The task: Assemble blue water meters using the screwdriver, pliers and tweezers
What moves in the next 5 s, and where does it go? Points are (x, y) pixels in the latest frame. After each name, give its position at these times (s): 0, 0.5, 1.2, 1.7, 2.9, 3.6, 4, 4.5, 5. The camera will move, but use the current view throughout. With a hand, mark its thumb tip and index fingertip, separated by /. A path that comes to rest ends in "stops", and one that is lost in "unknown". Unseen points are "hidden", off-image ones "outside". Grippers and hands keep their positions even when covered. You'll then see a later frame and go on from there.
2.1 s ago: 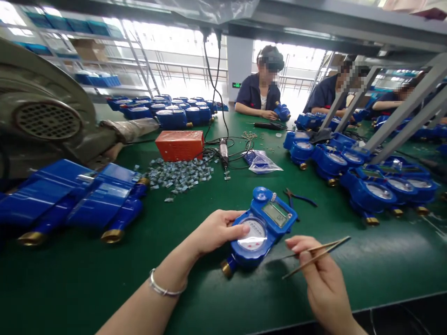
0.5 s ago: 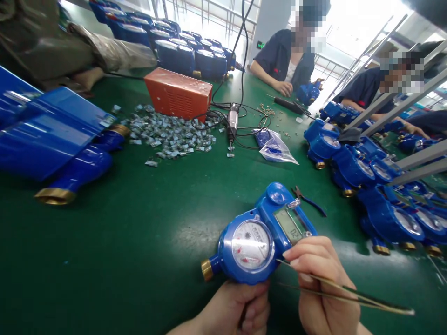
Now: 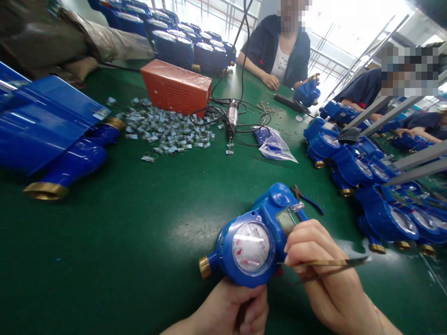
blue water meter: (258, 238) (256, 231) (257, 232) (262, 229) (259, 227) (261, 224) (259, 221) (260, 222) (263, 227)
brass tweezers: (328, 265) (306, 252) (299, 231) (395, 250) (334, 263) (319, 235) (343, 248) (330, 246) (330, 242)
left hand: (265, 285)/(253, 316) (262, 276)/(251, 305) (277, 263)/(288, 267) (266, 275)/(276, 283) (295, 252)/(303, 253) (296, 252)/(303, 256) (294, 250)/(300, 252) (293, 251)/(301, 251) (272, 200)/(270, 204)
right hand: (299, 263)/(290, 273) (284, 255)/(277, 267) (287, 242)/(280, 255) (364, 246)/(352, 245) (312, 253)/(304, 249) (312, 232)/(305, 241) (321, 244)/(312, 242) (317, 244)/(304, 245) (322, 240)/(308, 236)

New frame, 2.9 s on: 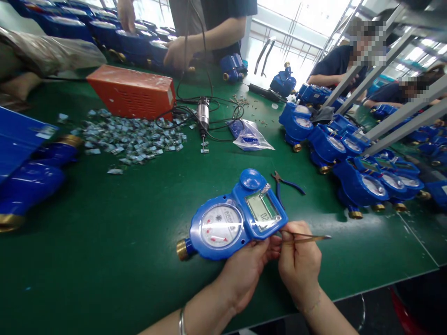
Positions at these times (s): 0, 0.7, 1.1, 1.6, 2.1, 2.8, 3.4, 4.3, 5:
blue water meter: (234, 220) (236, 216) (234, 214) (235, 215) (232, 219) (232, 219) (232, 219) (232, 219) (238, 233)
brass tweezers: (306, 238) (293, 215) (313, 223) (304, 223) (309, 220) (296, 217) (291, 206) (291, 207) hidden
left hand: (272, 236)/(280, 236) (273, 236)/(279, 238) (271, 234)/(278, 235) (271, 235)/(278, 233) (221, 192)/(221, 197) unknown
right hand: (287, 234)/(279, 232) (286, 214)/(282, 224) (295, 224)/(288, 224) (292, 225)/(282, 227) (297, 220)/(287, 219) (284, 216)/(274, 218) (297, 209)/(289, 206) (298, 213)/(297, 206) (279, 220)/(275, 203)

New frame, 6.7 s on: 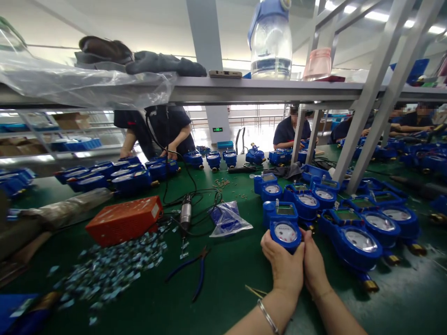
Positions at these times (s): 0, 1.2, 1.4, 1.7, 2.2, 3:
blue water meter: (282, 226) (265, 261) (263, 255) (280, 237) (288, 235) (291, 238)
blue water meter: (17, 315) outside outside outside outside outside
blue-handled cutting pliers: (194, 269) (194, 269) (194, 269) (194, 269) (194, 269) (211, 282)
left hand: (298, 244)/(270, 230) outside outside outside outside outside

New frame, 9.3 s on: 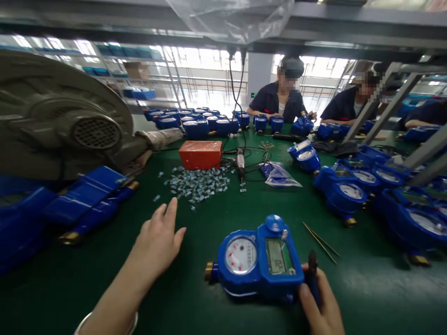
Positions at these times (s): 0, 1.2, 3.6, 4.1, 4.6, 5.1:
blue water meter: (257, 261) (248, 266) (278, 261) (276, 262) (268, 253) (267, 255)
blue-handled cutting pliers: hidden (321, 281) (300, 322) (294, 322) (277, 323) (270, 325)
small blue-grey seal tag: hidden (294, 287) (270, 312) (263, 315) (253, 308) (251, 309)
left hand: (188, 227)/(184, 211) (242, 302)/(246, 271) (279, 316)/(286, 317) (277, 322)/(277, 326) (264, 309)/(268, 320) (261, 312)/(268, 322)

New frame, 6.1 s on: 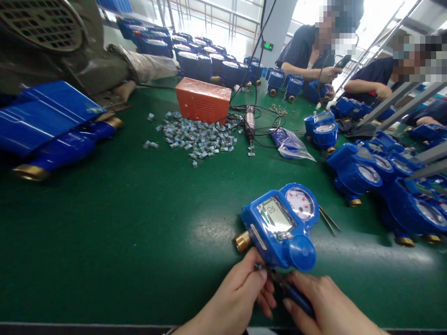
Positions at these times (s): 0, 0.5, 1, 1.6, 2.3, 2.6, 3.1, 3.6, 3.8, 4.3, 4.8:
blue water meter: (281, 221) (282, 223) (284, 220) (284, 220) (293, 224) stops
brass tweezers: (330, 220) (330, 220) (330, 220) (330, 220) (371, 233) (353, 302) (357, 308) (355, 300) (361, 303) (356, 321) (346, 320)
blue-handled cutting pliers: (292, 291) (288, 297) (363, 287) (326, 243) (343, 253) stops
small blue-grey seal tag: (258, 267) (255, 267) (198, 207) (136, 142) (131, 131) stops
left hand: (266, 269)/(274, 275) (264, 270)/(272, 273) (249, 268)/(253, 273) (182, 164)/(169, 130) (281, 265)/(257, 223) (274, 273)/(259, 239) (289, 280)/(305, 258) (277, 261)/(304, 254) (266, 247)/(302, 247) (274, 246)/(296, 249) (273, 247)/(295, 254)
right hand: (295, 310)/(282, 301) (286, 324)/(276, 318) (337, 297)/(321, 271) (315, 249)/(321, 229) (349, 237)/(342, 235) (323, 294)/(334, 287) (318, 288)/(325, 288) (321, 284)/(329, 284) (325, 286)/(336, 286) (313, 294)/(312, 289) (307, 292)/(302, 279)

